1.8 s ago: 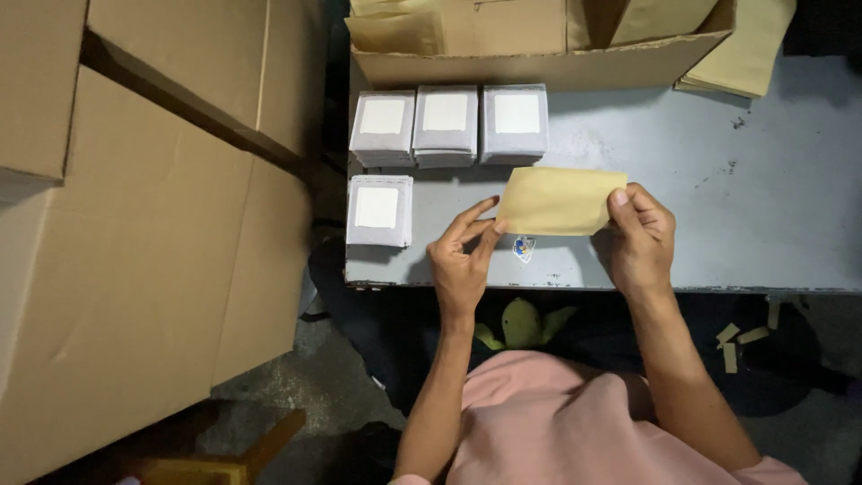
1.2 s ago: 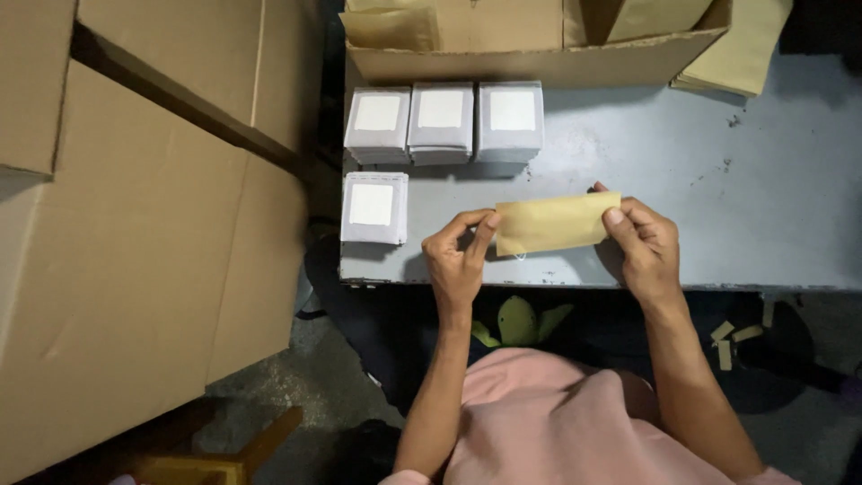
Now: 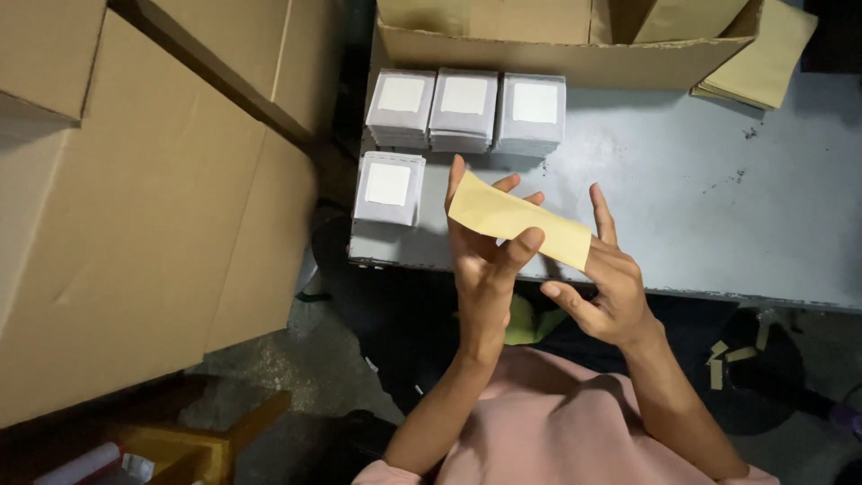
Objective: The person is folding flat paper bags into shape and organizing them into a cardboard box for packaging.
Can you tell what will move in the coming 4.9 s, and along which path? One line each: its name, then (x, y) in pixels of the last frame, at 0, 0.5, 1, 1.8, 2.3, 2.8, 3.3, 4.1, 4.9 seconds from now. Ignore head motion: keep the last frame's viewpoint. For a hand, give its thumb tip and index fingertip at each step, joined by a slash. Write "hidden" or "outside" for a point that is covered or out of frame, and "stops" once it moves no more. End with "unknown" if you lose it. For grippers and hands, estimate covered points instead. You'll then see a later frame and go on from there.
tan paper bag: (520, 222) (325, 245) (284, 255) (401, 193) (436, 189) (446, 194) (465, 197) (548, 222) (536, 226)
white filter sachet: (389, 185) (389, 185) (383, 189) (566, 174) (538, 197) (526, 197) hidden hidden hidden
left hand: (543, 237)/(456, 163) (310, 261)/(255, 225) (251, 268)/(221, 251) (369, 194)/(350, 170) (412, 183)/(387, 161) (440, 185)/(394, 169) (449, 187)/(418, 167) (516, 206)/(522, 205) (499, 206)/(511, 206)
right hand: (543, 282)/(543, 241) (443, 238)/(436, 220) (370, 226)/(353, 206) (557, 192)/(583, 177) (529, 198)/(549, 202) (525, 201)/(527, 192) (520, 221)/(527, 203) (565, 207)/(588, 167) (571, 205)/(582, 183)

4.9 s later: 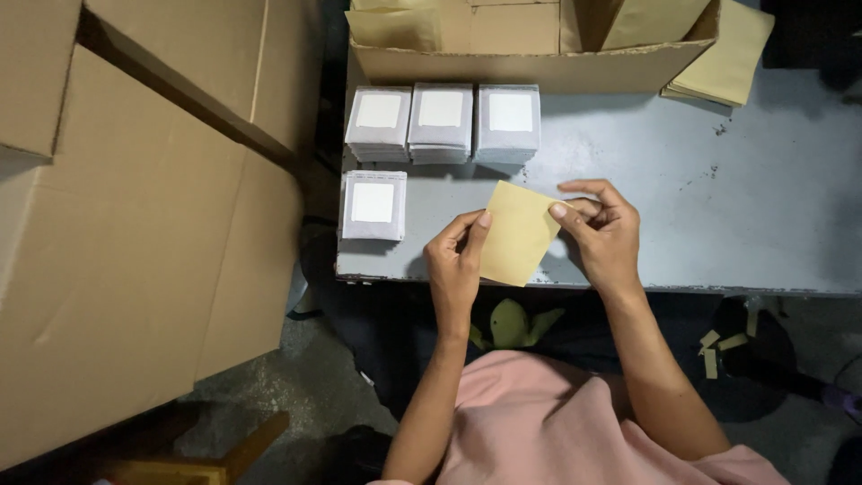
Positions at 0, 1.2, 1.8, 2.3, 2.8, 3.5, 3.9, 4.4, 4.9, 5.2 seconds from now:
tan paper bag: (519, 233) (513, 231) (552, 174) (564, 112) outside outside stops
left hand: (481, 215)/(494, 215) (478, 217)/(490, 218) (515, 181)/(515, 175) (551, 79)/(542, 74) outside outside outside (507, 195)/(508, 188) (498, 203)/(501, 195) (496, 205)/(498, 198)
right hand: (552, 210)/(562, 187) (550, 212)/(559, 189) (602, 158)/(611, 150) (648, 63)/(661, 52) outside outside outside (717, 78)/(735, 37) (710, 88)/(699, 57) (706, 96)/(701, 66)

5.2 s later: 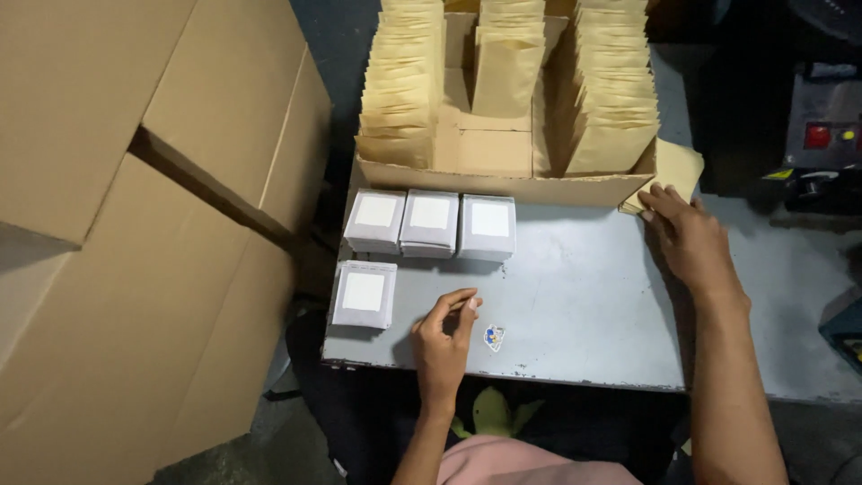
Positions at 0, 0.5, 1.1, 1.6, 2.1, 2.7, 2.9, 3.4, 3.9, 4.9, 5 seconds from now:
tan paper bag: (673, 172) (653, 187) (508, 308) (446, 317) (458, 347) (472, 341) (476, 338) (500, 331) (469, 326) stops
left hand: (473, 301)/(475, 294) (469, 306)/(472, 298) (479, 319)/(466, 286) (446, 301)/(445, 305) (424, 306)/(444, 280) (464, 311)/(436, 276) (461, 308)/(439, 276) (504, 335)/(491, 326) (452, 308)/(451, 313) (445, 303)/(445, 305) (446, 303)/(445, 306)
right hand: (650, 216)/(644, 192) (649, 213)/(652, 205) (588, 284)/(599, 274) (520, 303)/(521, 284) (516, 313)/(520, 314) (537, 309)/(545, 276) (532, 310)/(550, 270) (523, 323)/(528, 297) (525, 312)/(530, 311) (520, 318)/(536, 298) (521, 314)/(530, 297)

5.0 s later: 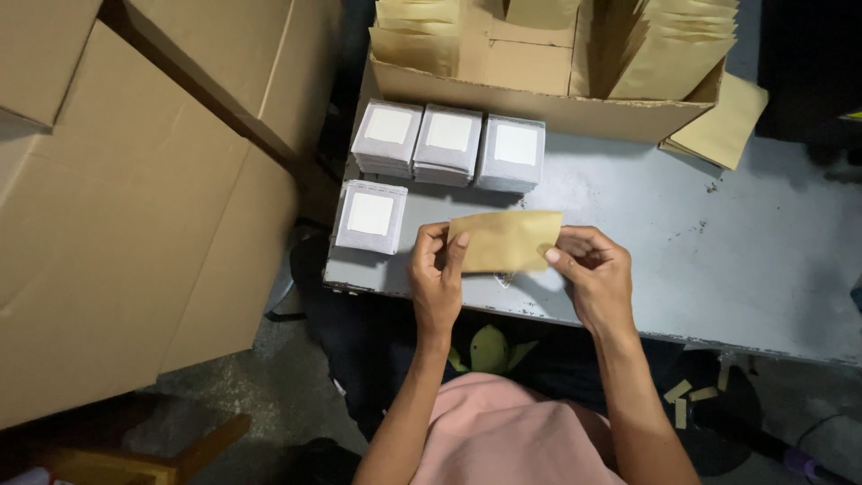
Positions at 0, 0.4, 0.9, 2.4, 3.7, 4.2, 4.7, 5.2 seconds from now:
tan paper bag: (505, 241) (501, 243) (509, 242) (536, 258) (256, 259) (243, 266) (273, 248) (305, 237)
white filter sachet: (370, 214) (370, 214) (370, 214) (370, 214) (370, 214) (364, 215) (439, 194) (453, 234)
left hand: (462, 232)/(459, 236) (457, 238)/(453, 241) (463, 235)/(457, 244) (482, 264)/(474, 250) (258, 267)/(198, 254) (228, 270)/(194, 257) (264, 249)/(220, 240) (286, 239)/(262, 219)
right hand: (541, 251)/(552, 234) (544, 247)/(542, 244) (549, 246)/(546, 248) (595, 244)/(573, 250) (376, 268)/(366, 247) (348, 252)/(327, 232) (443, 201)/(439, 183) (424, 248)/(452, 239)

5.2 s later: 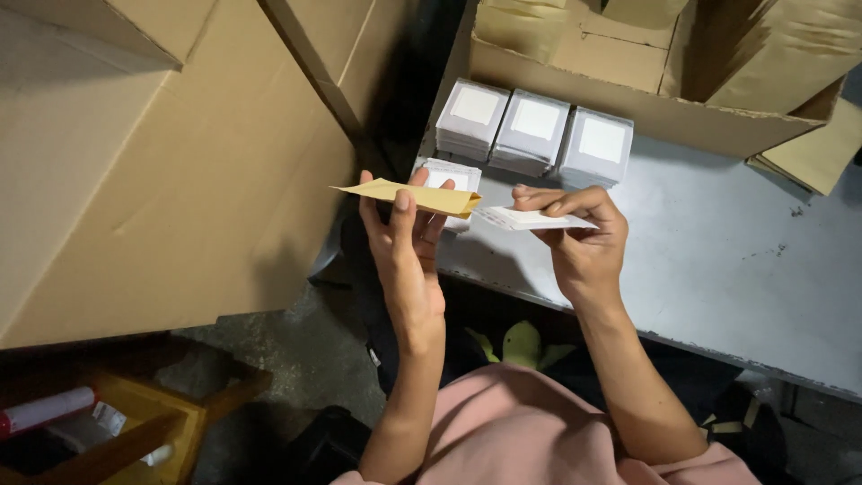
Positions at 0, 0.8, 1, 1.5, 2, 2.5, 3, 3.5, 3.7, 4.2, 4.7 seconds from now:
tan paper bag: (411, 198) (426, 209) (436, 209) (449, 210) (472, 216) (486, 215) (583, 223) (606, 219) (602, 235) (594, 238) (605, 240)
white filter sachet: (536, 220) (517, 232) (516, 236) (518, 228) hidden hidden hidden hidden hidden hidden hidden
left hand: (403, 196)/(366, 177) (444, 212)/(367, 184) (457, 214)/(382, 181) (466, 211)/(395, 185) (486, 212)/(418, 185) (492, 213)/(437, 186) (536, 232)/(517, 222) (587, 244)/(575, 232) (583, 233)/(574, 222) (584, 262)/(570, 220) (600, 271)/(574, 213)
right hand: (523, 225)/(552, 220) (504, 229)/(518, 232) (502, 228)/(512, 226) (517, 226)/(529, 223) (534, 230)/(546, 186) (535, 251)/(568, 202) (643, 218)/(680, 165) (652, 219)/(670, 176) (640, 226)/(638, 210) (631, 233)/(621, 220) (651, 232)/(638, 224)

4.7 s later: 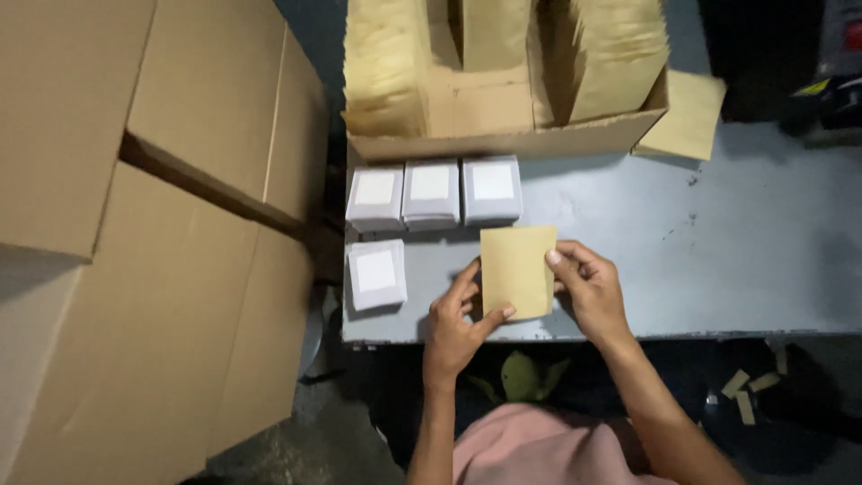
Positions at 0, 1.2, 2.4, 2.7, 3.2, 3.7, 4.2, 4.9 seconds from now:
tan paper bag: (517, 272) (536, 257) (493, 43) stops
left hand: (514, 307)/(480, 259) (495, 269)/(491, 257) (455, 20)/(464, 26) (460, 11)/(465, 5) (442, 24)/outside (483, 4)/outside (504, 252)/(499, 242) (480, 279)/(482, 271)
right hand: (552, 253)/(541, 248) (573, 259)/(572, 246) (547, 3)/(549, 4) outside/(549, 1) outside outside (655, 167)/(654, 144) (730, 145)/(726, 143)

